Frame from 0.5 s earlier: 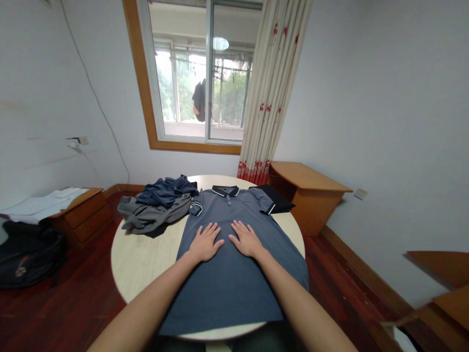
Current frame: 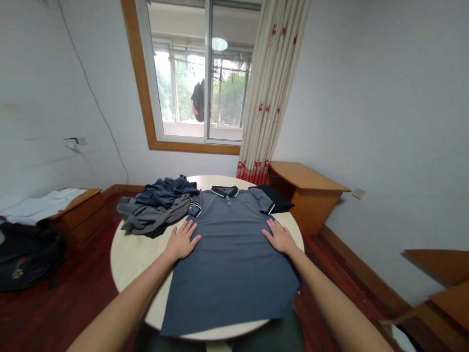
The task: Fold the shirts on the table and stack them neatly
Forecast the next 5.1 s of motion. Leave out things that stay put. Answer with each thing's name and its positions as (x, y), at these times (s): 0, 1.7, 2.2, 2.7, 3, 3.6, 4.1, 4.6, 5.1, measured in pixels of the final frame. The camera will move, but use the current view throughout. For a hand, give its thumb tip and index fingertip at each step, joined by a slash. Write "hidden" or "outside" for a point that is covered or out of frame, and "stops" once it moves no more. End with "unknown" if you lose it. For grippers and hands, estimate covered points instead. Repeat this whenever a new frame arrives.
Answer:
blue-gray polo shirt with black collar: (229, 246) (232, 235) (231, 241) (231, 238) (230, 239) stops
left hand: (199, 236)/(196, 225) (185, 194)/(186, 190) (195, 200)/(192, 199) (192, 184)/(191, 179) (183, 185)/(183, 180) (217, 239)/(215, 225) (214, 247)/(213, 232) (220, 211)/(217, 206) (211, 201)/(208, 196)
right hand: (264, 230)/(268, 221) (270, 198)/(273, 201) (263, 197)/(265, 198) (268, 191)/(268, 191) (269, 191)/(272, 189) (248, 227)/(249, 218) (266, 242)/(271, 230) (236, 213)/(239, 207) (238, 201)/(241, 195)

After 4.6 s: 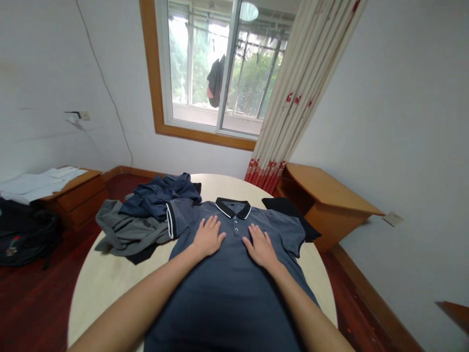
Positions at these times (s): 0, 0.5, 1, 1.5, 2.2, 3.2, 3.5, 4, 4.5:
blue-gray polo shirt with black collar: (233, 279) (230, 270) (232, 270) (231, 271) (234, 271) (234, 271) (232, 270) (232, 269) (231, 266)
left hand: (225, 235)/(221, 224) (214, 214)/(212, 205) (196, 207)/(194, 202) (180, 207)/(172, 208) (204, 211)/(202, 211) (213, 232)/(209, 219) stops
right hand: (244, 239)/(248, 228) (248, 217)/(252, 210) (270, 218)/(274, 211) (287, 226)/(298, 226) (289, 227)/(293, 220) (288, 218)/(291, 213) (255, 237)/(255, 213) (267, 214)/(270, 214) (248, 217)/(253, 215)

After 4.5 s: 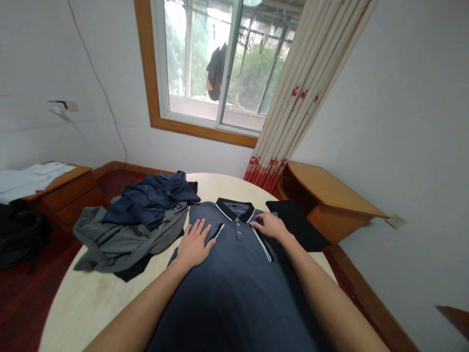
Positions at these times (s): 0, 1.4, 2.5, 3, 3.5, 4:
blue-gray polo shirt with black collar: (234, 280) (233, 280) (237, 277) (231, 252) (230, 259) (232, 278)
left hand: (214, 240)/(210, 225) (214, 240)/(211, 226) (201, 202)/(199, 198) (204, 188)/(201, 178) (211, 256)/(210, 238) (231, 334)/(233, 294)
right hand: (253, 223)/(257, 220) (271, 215)/(268, 215) (281, 214)/(277, 212) (272, 198)/(276, 190) (249, 256)/(249, 240) (236, 304)/(236, 273)

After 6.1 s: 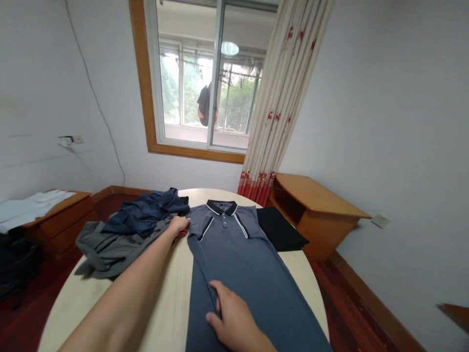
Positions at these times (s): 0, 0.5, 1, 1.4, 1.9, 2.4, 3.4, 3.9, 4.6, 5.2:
blue-gray polo shirt with black collar: (233, 270) (233, 263) (234, 264) (235, 265) (237, 266) (220, 251) (226, 254) (225, 258) (219, 255) (217, 252)
left hand: (192, 218)/(190, 224) (200, 199)/(196, 197) (217, 214)/(215, 212) (217, 218)/(214, 215) (215, 222)/(214, 215) (205, 211)/(203, 205) outside/(199, 310) (181, 342)/(193, 321) outside/(186, 346) outside/(188, 351)
right hand: (212, 318)/(210, 284) (208, 302)/(202, 291) (218, 330)/(215, 309) (235, 350)/(219, 338) (242, 291)/(238, 277) (223, 266)/(221, 251) (214, 301)/(218, 276) (214, 291)/(213, 286) (213, 304)/(212, 302) (211, 304)/(214, 302)

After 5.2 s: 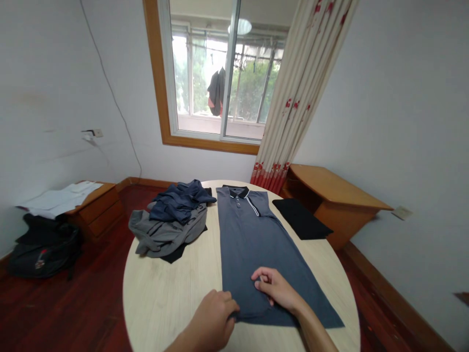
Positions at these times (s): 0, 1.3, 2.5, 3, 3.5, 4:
blue-gray polo shirt with black collar: (251, 240) (252, 254) (249, 241) (247, 240) (246, 241) (248, 248)
left hand: (230, 321)/(238, 318) (222, 343)/(227, 344) (245, 260)/(238, 241) (243, 255)/(236, 238) stops
right hand: (252, 283)/(253, 281) (249, 322)/(246, 321) (213, 206)/(213, 199) (216, 201)/(218, 195) unknown

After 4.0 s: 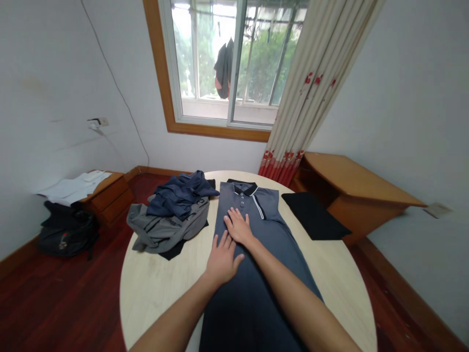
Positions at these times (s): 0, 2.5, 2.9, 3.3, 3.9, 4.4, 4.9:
blue-gray polo shirt with black collar: (251, 246) (244, 243) (241, 242) (240, 241) (243, 241) (241, 230) (243, 232)
left hand: (243, 255)/(238, 236) (281, 319)/(291, 310) (281, 326)/(288, 320) (285, 341)/(279, 338) (260, 273)/(256, 255) unknown
right hand: (225, 217)/(226, 212) (271, 202)/(269, 199) (257, 199)/(258, 195) (248, 204)/(250, 196) (247, 212)/(251, 205) (246, 201)/(249, 195) (262, 234)/(259, 226)

